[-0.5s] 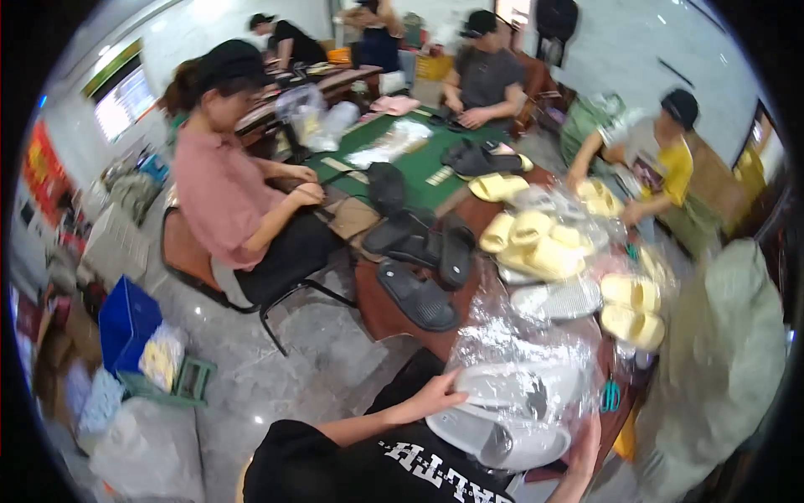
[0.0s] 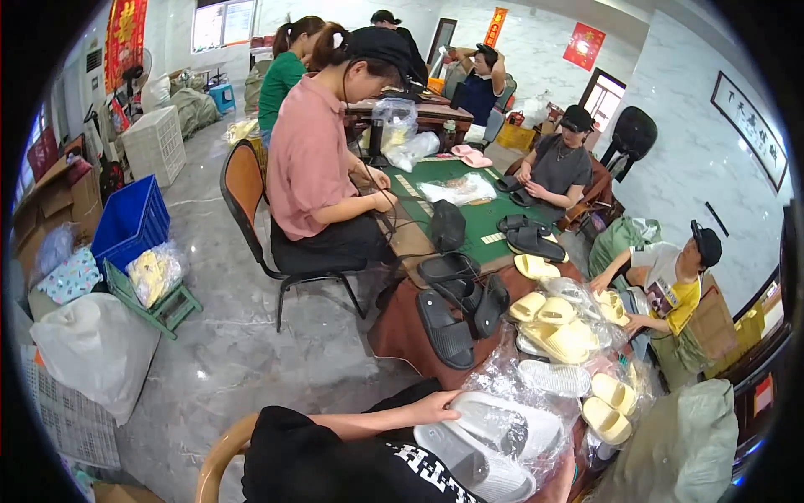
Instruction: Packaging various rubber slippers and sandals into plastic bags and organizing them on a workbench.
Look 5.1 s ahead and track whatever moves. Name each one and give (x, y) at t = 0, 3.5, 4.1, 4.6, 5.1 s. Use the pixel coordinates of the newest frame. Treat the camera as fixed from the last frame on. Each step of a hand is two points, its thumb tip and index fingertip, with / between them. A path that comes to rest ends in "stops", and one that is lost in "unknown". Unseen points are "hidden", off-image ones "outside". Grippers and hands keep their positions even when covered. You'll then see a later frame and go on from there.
pair of pale grey slippers: (490, 443) (493, 441) (492, 440) (499, 440) (505, 411)
clear plastic bag: (521, 421) (526, 441) (528, 443) (531, 440) (596, 421)
left hand: (458, 417)/(471, 394) (465, 405)/(467, 399) (460, 404)/(465, 393) (470, 398)/(475, 391) (482, 371)/(481, 367)

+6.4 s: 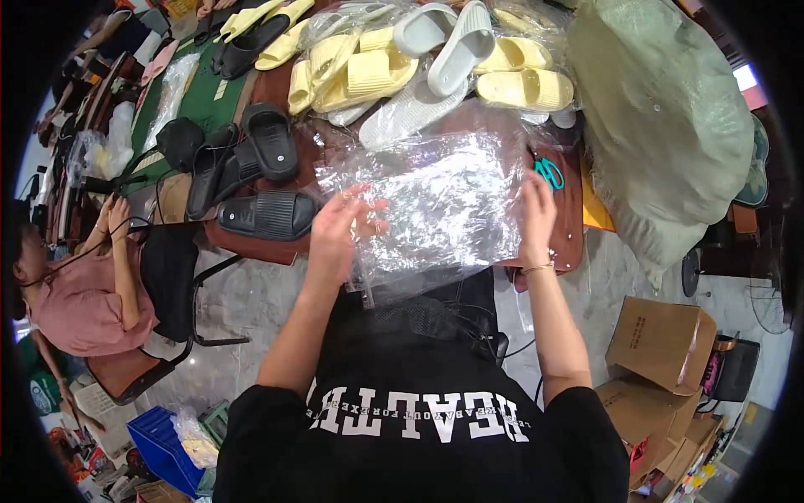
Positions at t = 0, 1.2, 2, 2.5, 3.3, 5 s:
clear plastic bag: (433, 201) (430, 202) (431, 220) (442, 217) (442, 214) (435, 200)
left hand: (337, 191)/(368, 183) (463, 144)/(465, 130) (466, 151)/(462, 148) (472, 129)/(468, 128) (482, 149)/(480, 144) (432, 224)/(430, 189)
right hand: (529, 184)/(525, 174) (511, 231)/(518, 227) (501, 257)/(500, 261) (497, 267)/(499, 268) (501, 253)/(510, 246) (502, 184)/(507, 161)

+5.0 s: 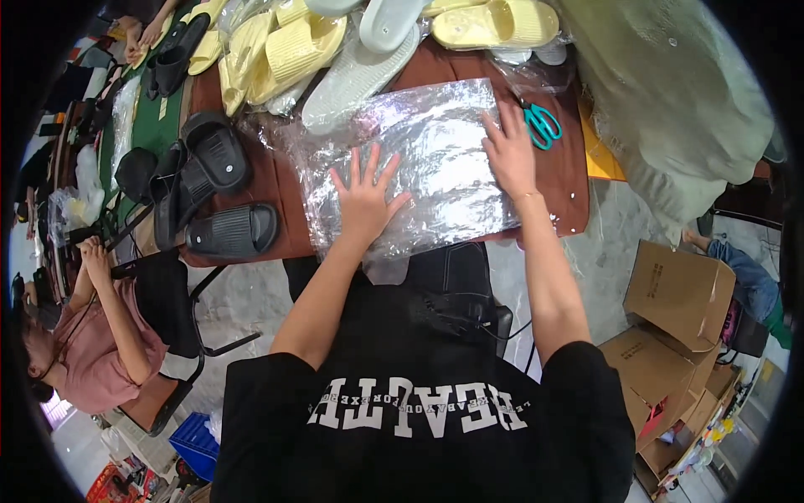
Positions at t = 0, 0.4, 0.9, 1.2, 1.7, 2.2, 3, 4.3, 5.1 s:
pair of pale grey slippers: (374, 18) (374, 18) (374, 18) (374, 18) (374, 18) (374, 18) outside (325, 203) (330, 202)
teal-handled scissors: (539, 122) (539, 122) (550, 120) (545, 133) (485, 99) (476, 104) stops
left hand: (409, 198)/(398, 160) (410, 194)/(396, 153) (394, 191)/(381, 160) (397, 191)/(383, 160) (399, 195)/(385, 162) (398, 191)/(384, 161) (303, 207)/(313, 197) (311, 215)/(292, 199) (342, 217)/(319, 207)
right hand: (485, 140)/(486, 112) (485, 233)/(482, 194) (559, 130)/(559, 115) (551, 147)/(555, 131) (493, 105)/(494, 95) (486, 120)/(488, 112) outside (346, 197)/(333, 174) (341, 227)/(334, 192)

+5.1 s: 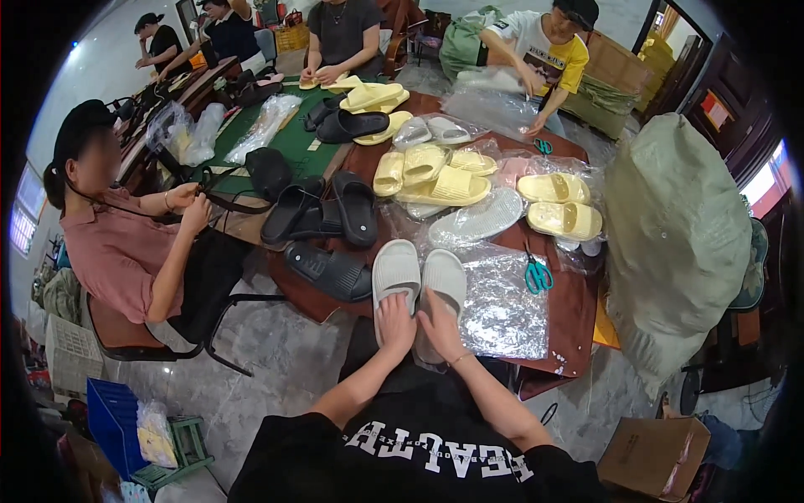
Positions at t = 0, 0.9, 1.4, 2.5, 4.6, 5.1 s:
pair of pale grey slippers: (418, 296) (344, 181) (344, 173) stops
pair of grey slippers: (433, 131) (433, 131) (436, 131) (433, 239) (308, 167) (318, 179)
clear plastic bag: (446, 130) (446, 130) (455, 128) (474, 253) (519, 289) (486, 294)
left hand: (415, 313)/(403, 297) (333, 173)/(326, 172) (409, 149)/(405, 130) (399, 224)/(409, 217) (303, 157)/(297, 147) (407, 276)/(408, 272)
right hand: (420, 316)/(428, 289) (505, 345)/(501, 335) (492, 342)/(487, 335) (510, 271)/(505, 263) (585, 311)/(570, 303) (552, 310)/(545, 303)

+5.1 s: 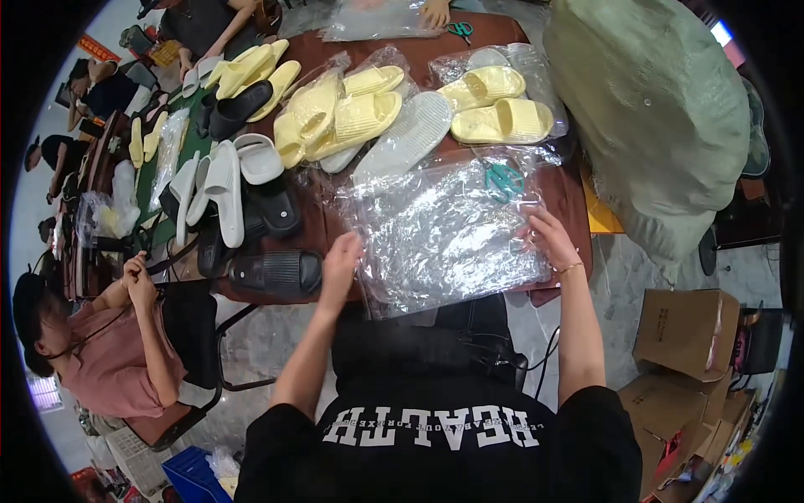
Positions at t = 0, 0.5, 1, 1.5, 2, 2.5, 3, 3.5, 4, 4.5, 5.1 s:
teal-handled scissors: (502, 179) (502, 179) (502, 179) (502, 179) (502, 179) (502, 179) (539, 174) (514, 191) (514, 191) (514, 191) (502, 193)
black ribbed slipper: (275, 273) (275, 273) (275, 273) (275, 273) (275, 273) (275, 273) (275, 273) (275, 273) (275, 273) (275, 273) (267, 256)
left hand: (353, 241)/(353, 234) (375, 272)/(370, 257) (449, 252)/(443, 220) (452, 257)/(449, 225) (485, 200)/(495, 173) (459, 237)/(463, 204) (461, 235)/(463, 205) (467, 235)/(466, 204) (365, 244)/(354, 216) (386, 291)/(381, 267) (317, 254)/(316, 238)
right hand: (532, 218)/(522, 211) (511, 224)/(515, 216) (510, 221)/(519, 209) (499, 259)/(509, 227) (497, 258)/(504, 227) (528, 219)/(528, 203) (554, 187)/(556, 181) (484, 213)/(486, 187) (481, 211)/(483, 187) (479, 212)/(483, 186) (499, 192)/(498, 174)

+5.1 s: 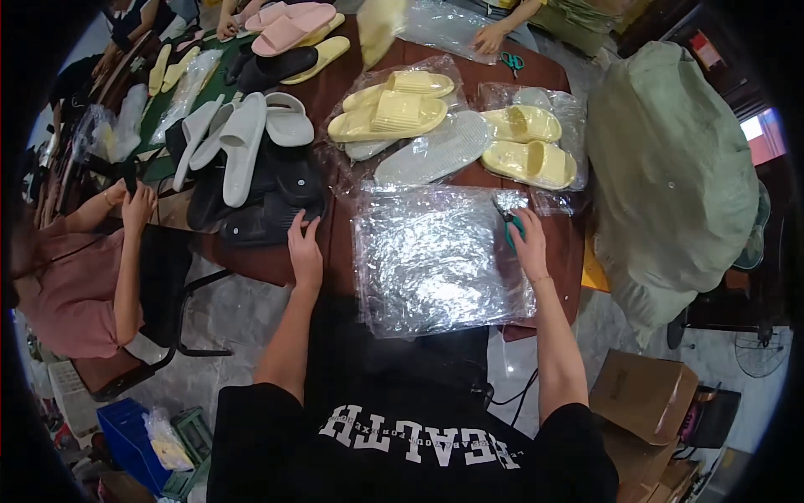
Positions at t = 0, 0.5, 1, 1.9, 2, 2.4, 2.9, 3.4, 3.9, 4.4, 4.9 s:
pair of yellow slippers: (525, 145) (534, 149) (519, 150) (466, 258) (450, 251) (440, 249) (493, 251) (494, 227) (390, 157) (227, 123) (227, 144)
clear plastic bag: (533, 143) (542, 148) (526, 149) (475, 258) (464, 252) (455, 254) (514, 212) (559, 214) (589, 200) (520, 258) (502, 264)
left hand: (314, 238)/(317, 222) (379, 279)/(389, 265) (401, 280)/(410, 271) (408, 247)/(412, 236) (391, 247)/(403, 238) (380, 237)/(393, 230) (406, 235)/(419, 226) (458, 242)/(447, 211) (356, 152)/(344, 146) (217, 104)/(202, 102) (210, 121)/(197, 109)
right hand: (509, 226)/(512, 209) (470, 132)/(476, 125) (546, 155)/(556, 139) (495, 277)/(503, 254) (504, 273)/(514, 250) (519, 246)/(512, 233) (579, 199)/(565, 208) (626, 180)/(592, 184) (679, 227)/(657, 214) (631, 269)/(615, 260) (616, 256)/(597, 245)

